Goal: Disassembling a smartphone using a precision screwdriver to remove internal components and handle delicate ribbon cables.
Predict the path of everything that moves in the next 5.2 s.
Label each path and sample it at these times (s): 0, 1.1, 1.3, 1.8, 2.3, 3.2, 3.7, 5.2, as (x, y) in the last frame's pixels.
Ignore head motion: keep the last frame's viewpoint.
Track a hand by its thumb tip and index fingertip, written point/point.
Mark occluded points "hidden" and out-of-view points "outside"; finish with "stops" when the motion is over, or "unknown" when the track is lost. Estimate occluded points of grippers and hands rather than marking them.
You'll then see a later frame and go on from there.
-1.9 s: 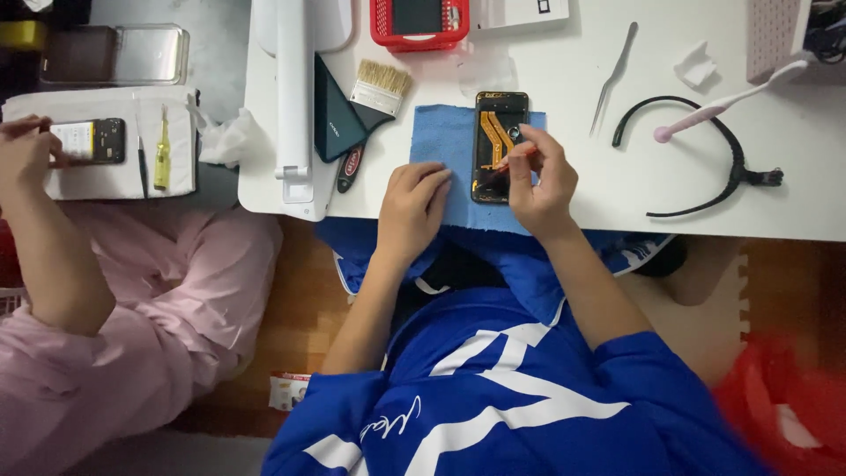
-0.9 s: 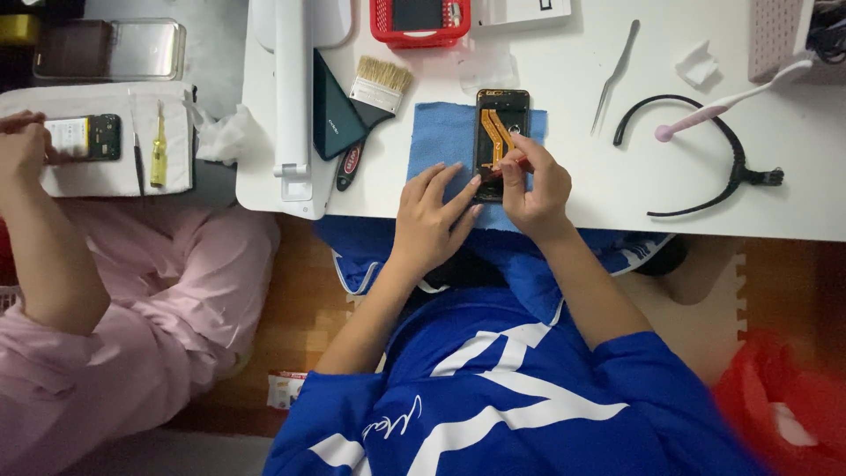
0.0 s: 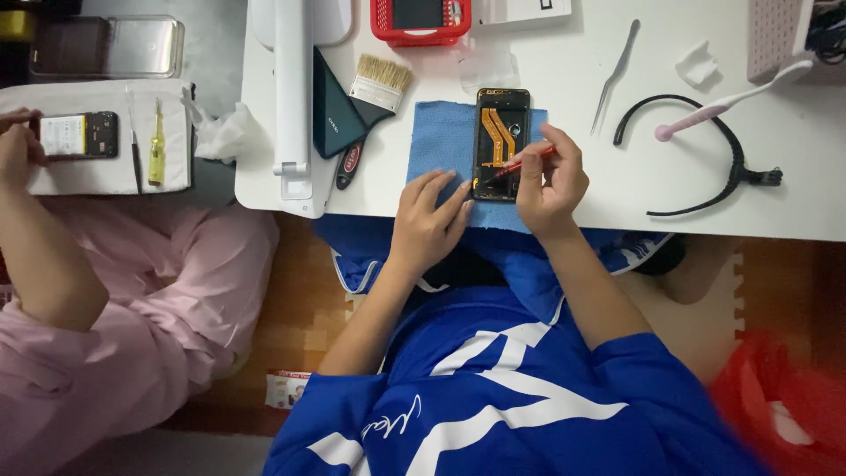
red precision screwdriver: (521, 163) (507, 167) stops
right hand: (535, 148)/(545, 126) (520, 152)/(527, 130) (521, 152)/(528, 130) (519, 153)/(526, 131) (518, 153)/(524, 131) (513, 158)/(522, 135) stops

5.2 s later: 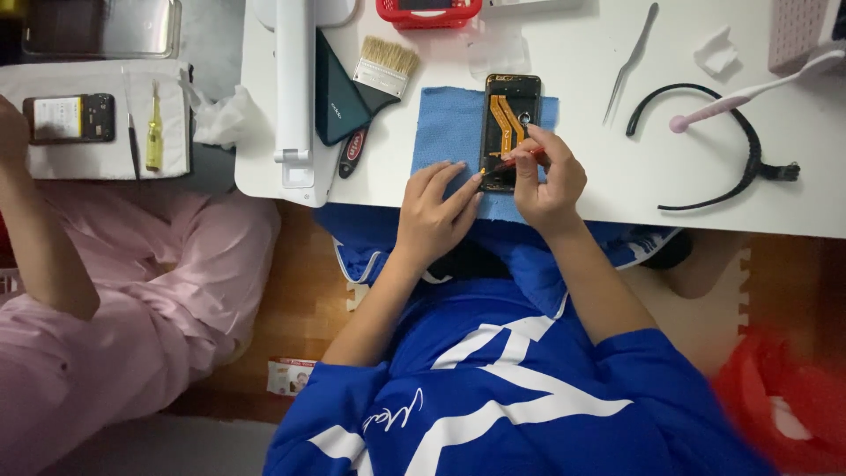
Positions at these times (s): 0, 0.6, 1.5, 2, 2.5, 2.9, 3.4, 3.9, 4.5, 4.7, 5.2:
red precision screwdriver: (514, 160) (514, 160) (515, 158) (518, 155) (526, 145) stops
right hand: (522, 149)/(530, 126) (521, 148)/(529, 125) (521, 146)/(529, 123) (526, 146)/(533, 121) (537, 124)/(556, 97) (535, 119)/(555, 93) (537, 117)/(556, 91) (536, 116)/(555, 91) (534, 118)/(552, 92) (533, 118)/(553, 92) (529, 123)/(550, 95)

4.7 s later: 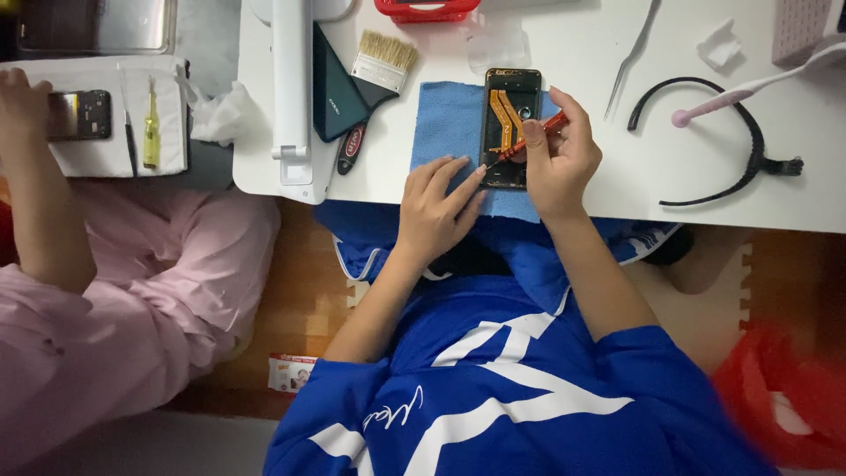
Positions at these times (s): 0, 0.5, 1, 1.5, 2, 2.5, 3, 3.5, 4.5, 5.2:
red precision screwdriver: (527, 139) (524, 141) (521, 145) (524, 141) (527, 140) (527, 140) (527, 141) (525, 145) (500, 152) (498, 155)
left hand: (482, 189)/(484, 167) (480, 188)/(484, 166) (478, 187)/(483, 171) (476, 186)/(478, 169) (486, 179)/(481, 162) (482, 177)/(481, 171) (482, 176)/(481, 172) (485, 174)/(481, 173) (482, 196)/(482, 185) (481, 197)/(483, 186)
right hand: (533, 116)/(554, 89) (529, 121)/(551, 92) (522, 130)/(539, 103) (532, 122)/(547, 95) (537, 119)/(555, 89) (537, 118)/(553, 89) (536, 123)/(554, 94) (534, 126)/(547, 102) (508, 146)/(500, 112) (505, 149)/(492, 120)

